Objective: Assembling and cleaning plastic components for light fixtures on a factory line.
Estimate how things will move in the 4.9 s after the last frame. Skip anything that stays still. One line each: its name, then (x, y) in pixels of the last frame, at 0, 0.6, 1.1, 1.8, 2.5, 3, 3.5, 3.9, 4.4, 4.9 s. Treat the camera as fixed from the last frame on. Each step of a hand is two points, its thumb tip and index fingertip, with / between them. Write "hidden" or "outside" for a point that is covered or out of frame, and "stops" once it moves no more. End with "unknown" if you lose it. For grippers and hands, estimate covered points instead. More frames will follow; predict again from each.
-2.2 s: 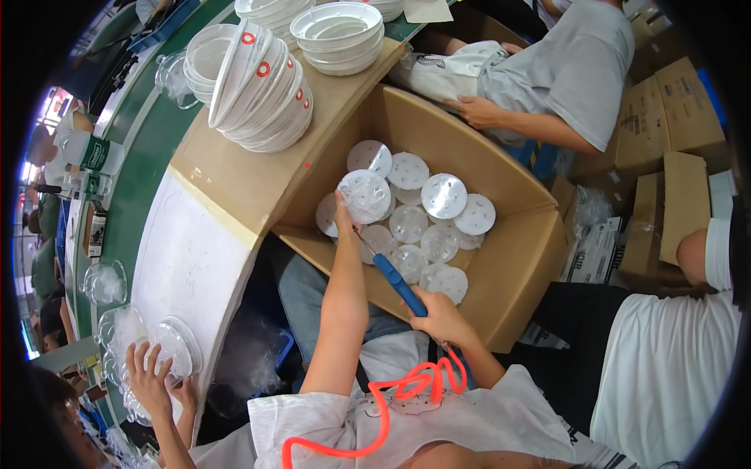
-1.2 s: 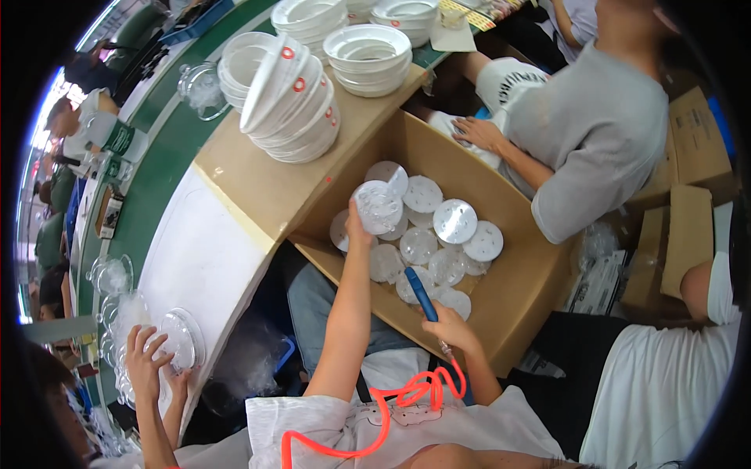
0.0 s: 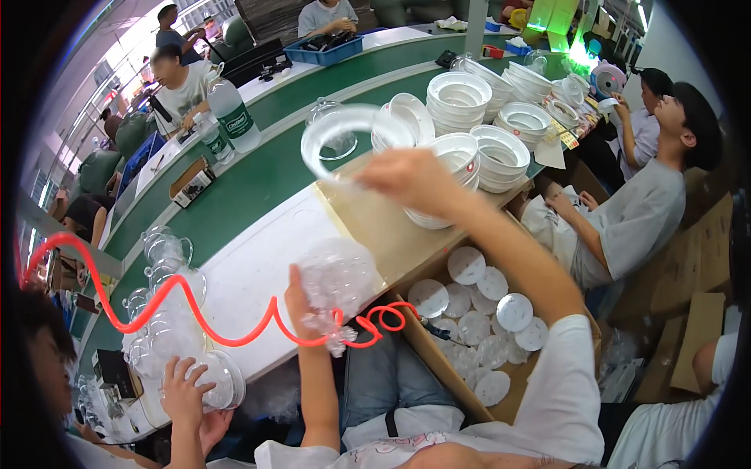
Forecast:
clear plastic cross ornament on round base: (336, 281) (273, 264) (292, 255) (340, 241) (319, 210) (333, 229) (334, 247) stops
white plastic ring base with red sticker: (350, 143) (333, 212) (352, 243) (352, 243) (349, 240) (336, 260) (340, 263) (338, 263) (340, 264) hidden
left hand: (292, 267)/(321, 262) (235, 259)/(254, 247) (254, 250)/(271, 245) (344, 198)/(353, 194) (340, 257)/(315, 224) (335, 291)/(302, 228) (338, 293)/(298, 230) (339, 293)/(300, 228) (339, 294)/(304, 230) unknown
right hand: (371, 187)/(363, 182) (360, 206)/(360, 200) (365, 332)/(361, 327) (337, 227)/(322, 215) (334, 173)/(338, 169) (339, 189)/(339, 184) (322, 211)/(326, 198) (323, 218)/(326, 210) stops

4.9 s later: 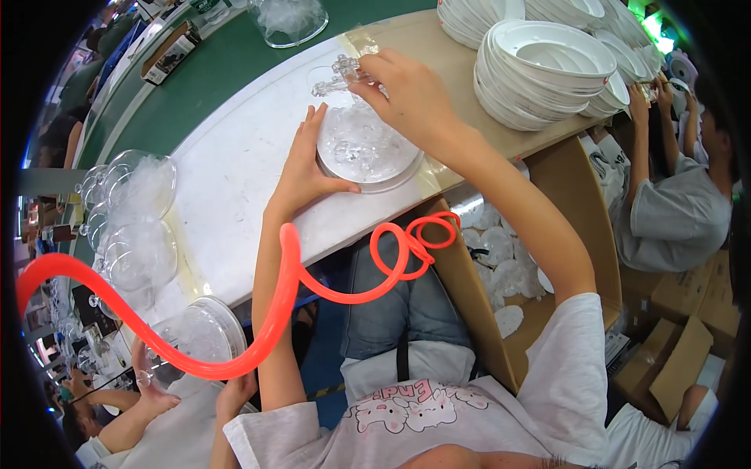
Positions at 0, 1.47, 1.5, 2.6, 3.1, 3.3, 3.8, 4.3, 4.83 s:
clear plastic cross ornament on round base: (363, 134) (373, 120) (375, 121) (369, 128) (372, 103) (375, 99) (362, 107) (342, 120) (346, 123)
white plastic ring base with red sticker: hidden (382, 138) (384, 138) (377, 147) (358, 136) (345, 130) (347, 139) (353, 138) (356, 139)
right hand: (356, 85)/(361, 75) (370, 77)/(376, 69) (374, 75)/(377, 67) (369, 90)/(376, 62) (390, 63)/(401, 44) (398, 59)/(412, 42) (369, 63)/(379, 41) (339, 81)/(343, 58) (348, 107)/(359, 54)

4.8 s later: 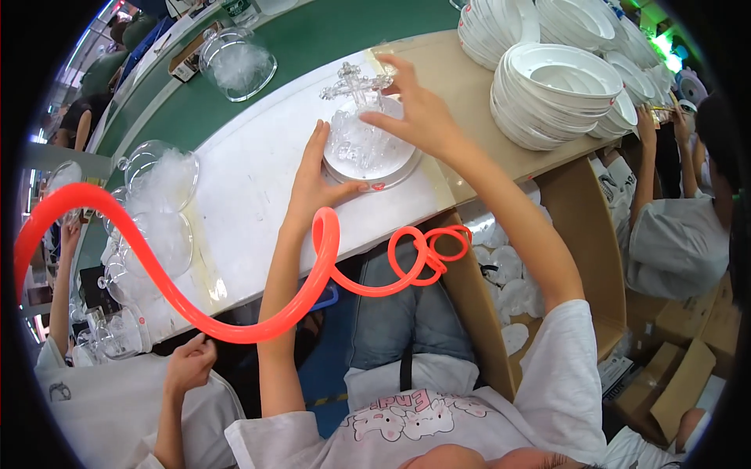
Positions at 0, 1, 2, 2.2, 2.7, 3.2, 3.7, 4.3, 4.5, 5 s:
blue air blow gun with red coiled hose: (487, 269) (487, 269) (509, 290) (524, 292) (538, 315) (542, 319) (552, 299) (557, 319) (561, 327) (559, 333)
clear plastic cross ornament on round base: (365, 137) (209, 222) (220, 208) stops
white plastic ring base with red sticker: (373, 154) (232, 230) (236, 218) stops
clear plastic cross ornament on round base: hidden (519, 195) (519, 195) (519, 195) (519, 195) (509, 196) (532, 207) (535, 287) (535, 287) (548, 228)
left hand: (366, 189)/(326, 124) (225, 268)/(188, 257) (500, 274)/(493, 246) (523, 299)/(537, 267) (547, 283)/(550, 269) (513, 199)/(498, 196) (520, 206)/(526, 197) (511, 303)/(528, 309) (526, 282)/(552, 262) (534, 198)/(553, 209)
right hand: (369, 121)/(382, 70) (518, 230)/(514, 220) (492, 313)/(518, 289) (513, 312)/(501, 293) (527, 314)/(525, 294) (521, 320)/(527, 309) (536, 301)/(539, 286) (540, 314)/(543, 297) (545, 319)/(551, 305) (542, 329)/(544, 317)

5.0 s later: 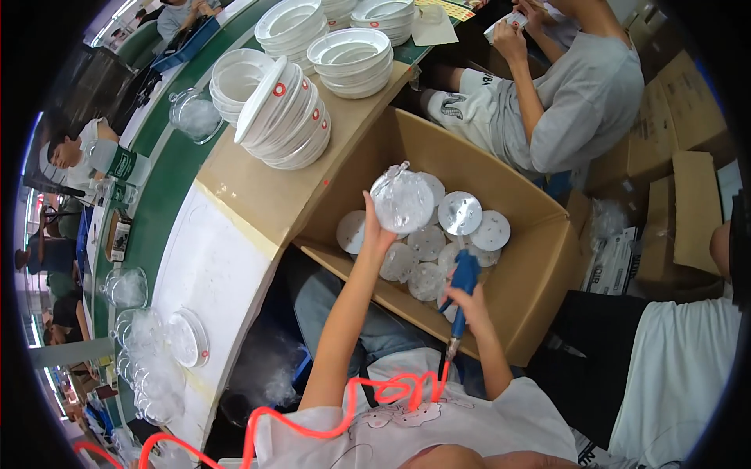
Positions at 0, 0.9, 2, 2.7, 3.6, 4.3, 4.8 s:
blue air blow gun with red coiled hose: (464, 281) (430, 280) (442, 270) (413, 289) (424, 280) (393, 272) (420, 277)
clear plastic cross ornament on round base: (401, 199) (381, 203) (380, 199) (371, 204) stops
left hand: (364, 190)/(395, 180) (350, 194)/(375, 186) (349, 191)/(372, 180) (345, 198)/(363, 187) (342, 199)/(357, 189) (340, 200)/(357, 190) (347, 197)/(364, 186)
right hand: (448, 288)/(449, 274) (422, 297)/(421, 285) (439, 283)/(437, 272) (412, 301)/(409, 293) (422, 296)/(420, 286) (396, 289)/(397, 280) (424, 288)/(424, 281)

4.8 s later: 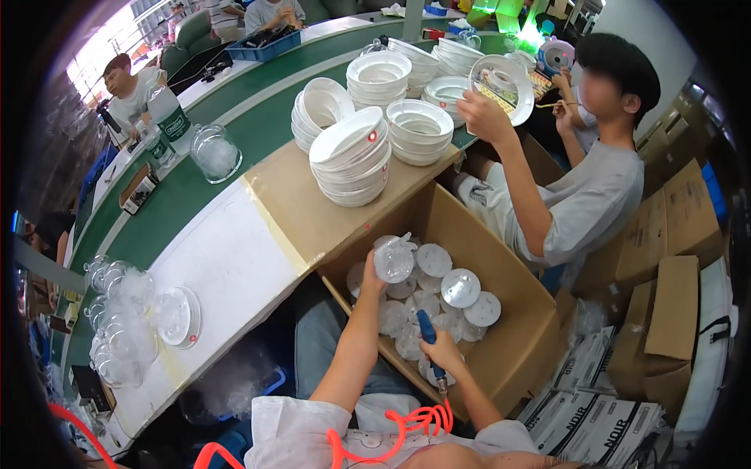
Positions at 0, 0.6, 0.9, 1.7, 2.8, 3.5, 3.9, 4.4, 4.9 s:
blue air blow gun with red coiled hose: (426, 329) (434, 322) (413, 326) (409, 327) (374, 320) (374, 320) (374, 320) (374, 320) hidden
clear plastic cross ornament on round base: (393, 259) (398, 265) (394, 262) (400, 247) (312, 293) (266, 237) (249, 209) (258, 217) (258, 200)
white plastic ring base with red sticker: (349, 137) (349, 137) (349, 137) (349, 137) (264, 129) (265, 204) (268, 240) (268, 240) (258, 231)
left hand: (373, 245)/(389, 241) (378, 246)/(395, 245) (373, 246)/(388, 243) (372, 229)/(395, 224) (266, 286)/(294, 269) (238, 245)/(252, 229) (209, 213)/(236, 194) (216, 216)/(244, 201) (275, 259)/(238, 218)
right hand: (422, 342)/(423, 336) (426, 333)/(427, 328) (408, 339)/(409, 333) (402, 316)/(401, 326) (304, 120)/(294, 122) (295, 261)/(294, 255) (281, 214)/(284, 195) (249, 198)/(255, 187) (262, 168)/(265, 170)

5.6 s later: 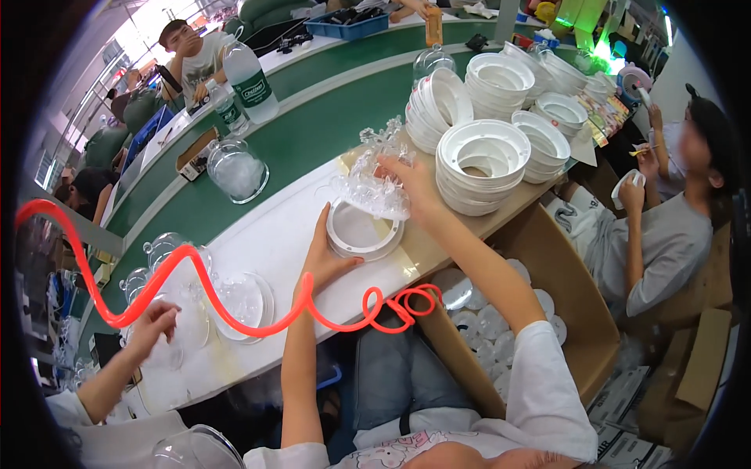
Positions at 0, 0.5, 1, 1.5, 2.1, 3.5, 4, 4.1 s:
clear plastic cross ornament on round base: (378, 185) (363, 210) (366, 216) (364, 218) (373, 215) stops
white plastic ring base with red sticker: (365, 227) (367, 231) (365, 234) (366, 231) (377, 225) (378, 222) stops
left hand: (363, 264)/(328, 205) (363, 263)/(322, 203) (373, 264)/(316, 209) (381, 261)/(322, 211) (393, 258)/(335, 209) (383, 256)/(340, 211) stops
right hand: (383, 157)/(384, 162) (359, 181)/(368, 175) (364, 184)/(377, 181) (364, 189)/(377, 185) (374, 187)/(383, 184) (370, 188)/(379, 181) stops

